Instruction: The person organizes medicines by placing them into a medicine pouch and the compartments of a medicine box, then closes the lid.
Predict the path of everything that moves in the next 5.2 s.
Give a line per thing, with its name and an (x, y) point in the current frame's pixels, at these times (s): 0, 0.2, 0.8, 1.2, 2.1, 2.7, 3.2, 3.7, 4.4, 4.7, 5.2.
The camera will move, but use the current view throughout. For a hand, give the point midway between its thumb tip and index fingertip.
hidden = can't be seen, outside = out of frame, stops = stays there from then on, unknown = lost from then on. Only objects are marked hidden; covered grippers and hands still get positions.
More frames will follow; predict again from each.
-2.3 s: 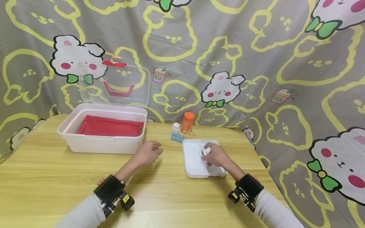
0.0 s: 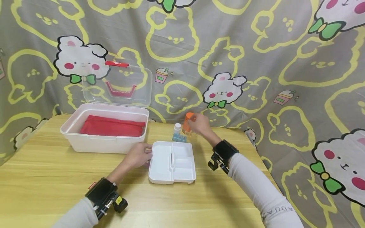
orange bottle: (188, 122) (188, 122) (188, 123) (188, 123) (191, 116) (178, 123) (166, 143) (160, 156) (158, 160) stops
right hand: (189, 121) (193, 117) (191, 115) (191, 117) (193, 110) (181, 116) (168, 133) (161, 145) (161, 150) stops

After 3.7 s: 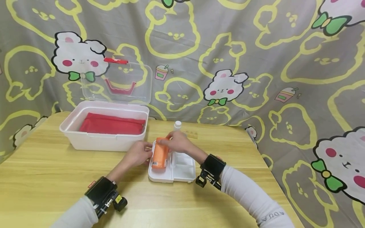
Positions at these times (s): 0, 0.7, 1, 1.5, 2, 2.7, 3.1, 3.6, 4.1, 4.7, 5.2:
right hand: (162, 143) (161, 148) (161, 149) (161, 148) (169, 137) (186, 133) (183, 135) (183, 136) (183, 137) (186, 136) (184, 144)

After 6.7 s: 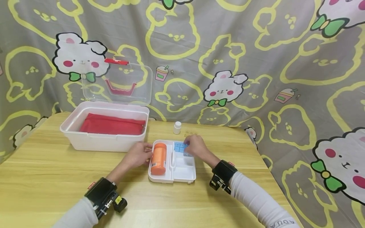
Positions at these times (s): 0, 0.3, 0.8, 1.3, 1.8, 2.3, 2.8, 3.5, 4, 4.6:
small white bottle: (177, 128) (177, 128) (177, 128) (177, 128) (176, 128) (175, 127) (176, 128) (178, 132) (180, 145) (182, 156)
right hand: (186, 149) (186, 148) (183, 135) (181, 123) (178, 123) (176, 125) (178, 126) (179, 128) (180, 142) (185, 152)

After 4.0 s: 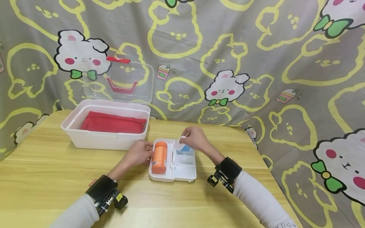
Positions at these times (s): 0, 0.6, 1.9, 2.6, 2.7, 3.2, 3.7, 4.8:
small white bottle: (181, 144) (183, 155) (183, 159) stops
right hand: (181, 141) (186, 151) (188, 161) (187, 160) (187, 159) (192, 140) (199, 130) (195, 133)

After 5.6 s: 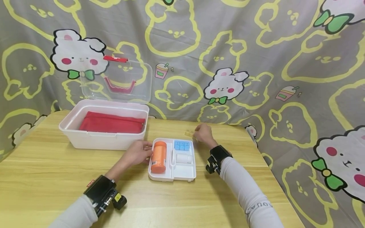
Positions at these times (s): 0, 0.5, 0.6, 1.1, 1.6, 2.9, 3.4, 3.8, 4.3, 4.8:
yellow blister pack: (190, 134) (190, 134) (190, 134) (188, 136) (184, 155) (183, 170) stops
right hand: (195, 133) (196, 133) (196, 132) (193, 137) (189, 156) (188, 173) (193, 155) (194, 150) stops

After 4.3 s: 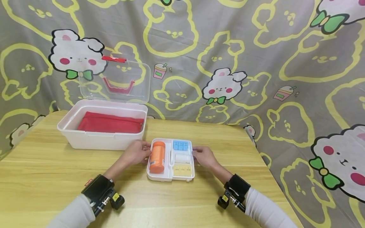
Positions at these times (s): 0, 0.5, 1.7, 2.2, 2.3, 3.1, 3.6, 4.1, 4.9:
white compartment tray: (171, 160) (170, 160) (170, 159) (170, 159) (170, 160) (170, 159) (170, 157) (173, 140) (148, 110)
orange bottle: (157, 158) (157, 158) (157, 158) (157, 158) (157, 158) (157, 158) (155, 161) (160, 144) (128, 113)
blue blister pack: (180, 146) (180, 146) (180, 146) (180, 146) (180, 146) (180, 146) (181, 144) (184, 127) (164, 100)
small white bottle: (182, 159) (182, 159) (182, 159) (182, 159) (182, 159) (182, 159) (183, 156) (186, 138) (160, 110)
yellow blister pack: (182, 170) (182, 170) (182, 170) (182, 170) (182, 170) (182, 170) (182, 166) (184, 149) (155, 118)
left hand: (151, 151) (150, 152) (177, 151) (176, 156) (175, 156) (173, 157) (173, 154) (173, 134) (147, 102)
right hand: (192, 151) (192, 151) (192, 152) (192, 152) (192, 152) (192, 152) (193, 149) (195, 134) (176, 108)

